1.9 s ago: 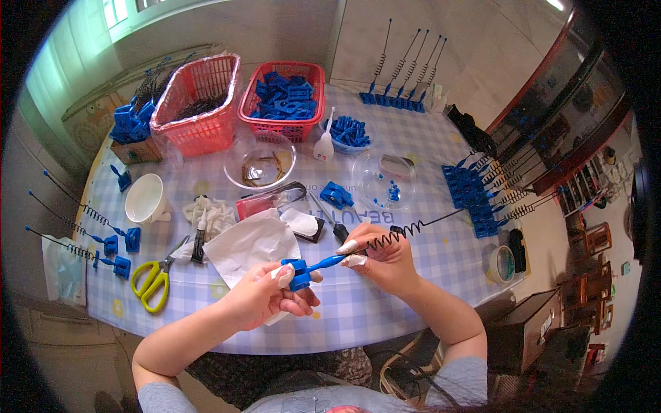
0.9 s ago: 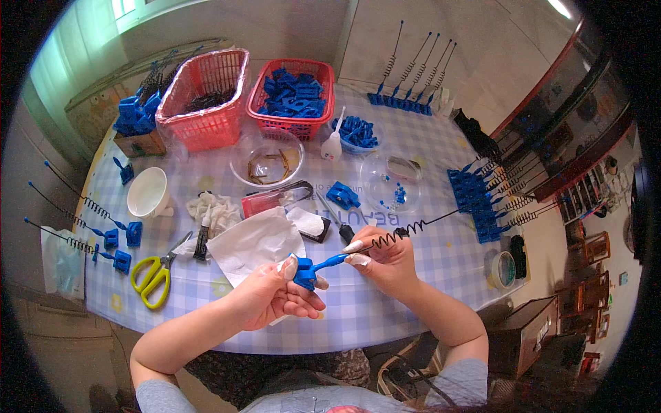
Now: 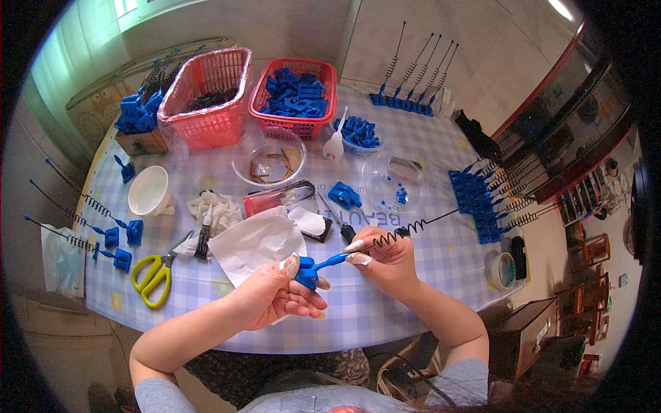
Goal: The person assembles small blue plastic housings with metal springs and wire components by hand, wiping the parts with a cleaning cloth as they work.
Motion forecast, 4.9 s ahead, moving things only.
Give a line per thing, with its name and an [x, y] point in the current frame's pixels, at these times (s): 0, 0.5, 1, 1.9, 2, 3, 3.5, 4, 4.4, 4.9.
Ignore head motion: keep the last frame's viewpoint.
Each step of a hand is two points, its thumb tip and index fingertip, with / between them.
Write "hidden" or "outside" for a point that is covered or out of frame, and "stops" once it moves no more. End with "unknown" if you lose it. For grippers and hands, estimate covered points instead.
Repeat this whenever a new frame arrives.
right hand: [348, 260]/[349, 250] [348, 261]/[349, 249] [348, 265]/[347, 249] [352, 273]/[352, 247] [352, 273]/[352, 248] [351, 265]/[355, 256] stops

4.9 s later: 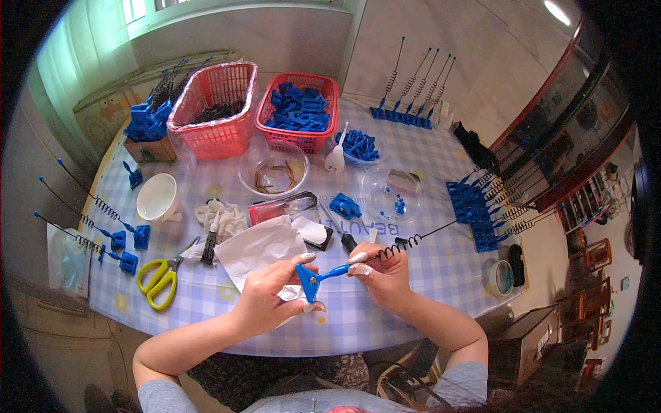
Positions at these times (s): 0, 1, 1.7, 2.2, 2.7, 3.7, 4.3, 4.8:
blue clip with coiled wire antenna: [340, 271] [339, 268] [311, 226] [329, 247] [337, 259] [342, 264] [342, 269] [341, 272]
white tissue sheet: [258, 248] [258, 248] [283, 299] [317, 287] [327, 277] [330, 280] [330, 284] [331, 287]
left hand: [318, 309]/[312, 256] [316, 302]/[312, 259] [295, 264]/[295, 239] [308, 280]/[310, 255] unknown
right hand: [349, 271]/[352, 263] [348, 267]/[351, 261] [324, 302]/[320, 284] [347, 277]/[346, 261] [347, 276]/[352, 263] [344, 277]/[356, 246] [344, 281]/[358, 248] [344, 281]/[360, 254]

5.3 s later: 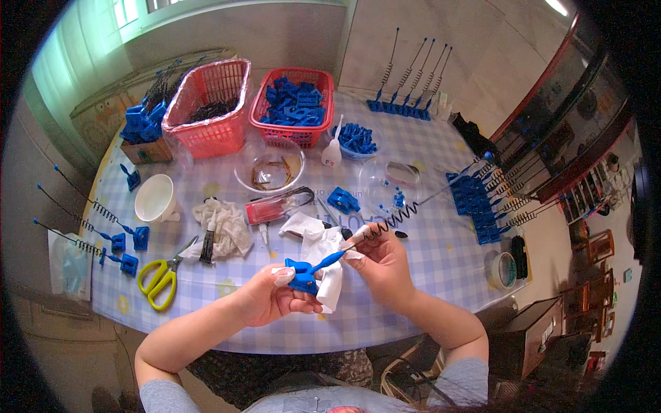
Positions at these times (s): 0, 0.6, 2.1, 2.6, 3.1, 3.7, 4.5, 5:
white tissue sheet: [328, 273] [326, 253] [326, 252] [327, 253] [330, 252] [329, 280] [328, 289] [325, 284]
left hand: [290, 273]/[317, 277] [318, 300]/[305, 254] [319, 294]/[305, 265] [318, 298]/[306, 260] [320, 305]/[311, 258] [294, 281]/[313, 264] [292, 268]/[321, 278] [304, 291]/[309, 248]
right hand: [347, 255]/[358, 236] [347, 262]/[347, 247] [340, 280]/[352, 246] [341, 279]/[356, 240] [341, 281]/[357, 242] [342, 279]/[361, 242] [342, 279]/[358, 242] [339, 276]/[349, 239]

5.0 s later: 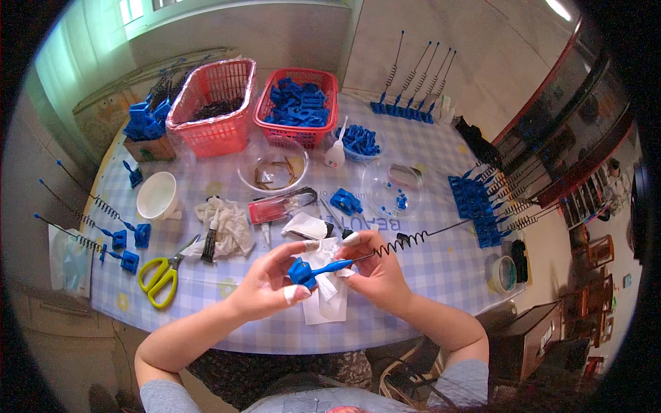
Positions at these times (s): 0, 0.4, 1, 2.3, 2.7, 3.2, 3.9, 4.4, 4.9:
blue clip with coiled wire antenna: [338, 265] [341, 269] [346, 275] [346, 276] [344, 277] [344, 283] [344, 284] [337, 273] [330, 286]
white tissue sheet: [326, 284] [331, 266] stops
left hand: [306, 291]/[311, 248] [315, 304]/[305, 257] [317, 304]/[309, 259] [311, 298]/[319, 289] [321, 324]/[313, 253] [321, 322]/[319, 260] [323, 324]/[314, 256] [316, 295]/[325, 270] [317, 292]/[324, 289]
right hand: [340, 276]/[351, 240] [348, 280]/[353, 253] [352, 282]/[358, 266] [353, 280]/[355, 266] [354, 284]/[355, 268] [351, 289]/[351, 274] [350, 286]/[351, 274] [347, 278]/[344, 265] [335, 293]/[338, 279]

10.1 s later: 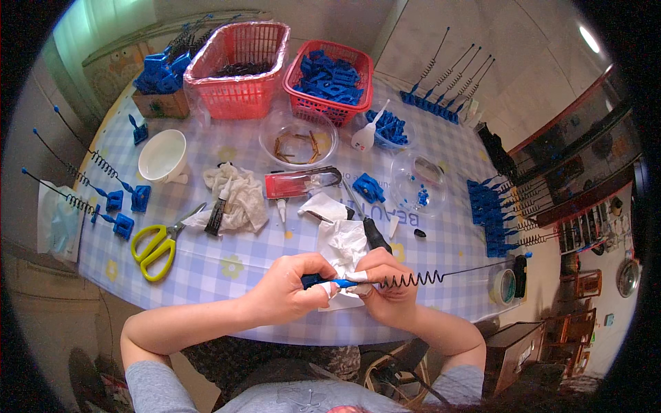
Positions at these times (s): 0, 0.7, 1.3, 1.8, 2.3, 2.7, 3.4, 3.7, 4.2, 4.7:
blue clip with coiled wire antenna: [344, 283] [344, 284] [348, 278] [358, 269] [361, 272] [363, 273] [365, 274] [365, 273] [361, 265] [360, 267]
left hand: [335, 290]/[333, 285] [335, 289]/[332, 286] [326, 293]/[335, 265] [337, 289]/[342, 257] [336, 313]/[325, 264] [338, 315]/[326, 267] [341, 323]/[327, 269] [342, 319]/[327, 268] [334, 303]/[333, 273] [330, 300]/[333, 276]
right hand: [350, 288]/[355, 278] [351, 287]/[357, 279] [354, 283]/[361, 272] [368, 274]/[373, 260] [361, 285]/[369, 263] [361, 285]/[364, 262] [362, 288]/[369, 265] [362, 284]/[368, 264] [363, 278]/[364, 264] [364, 277]/[361, 265]

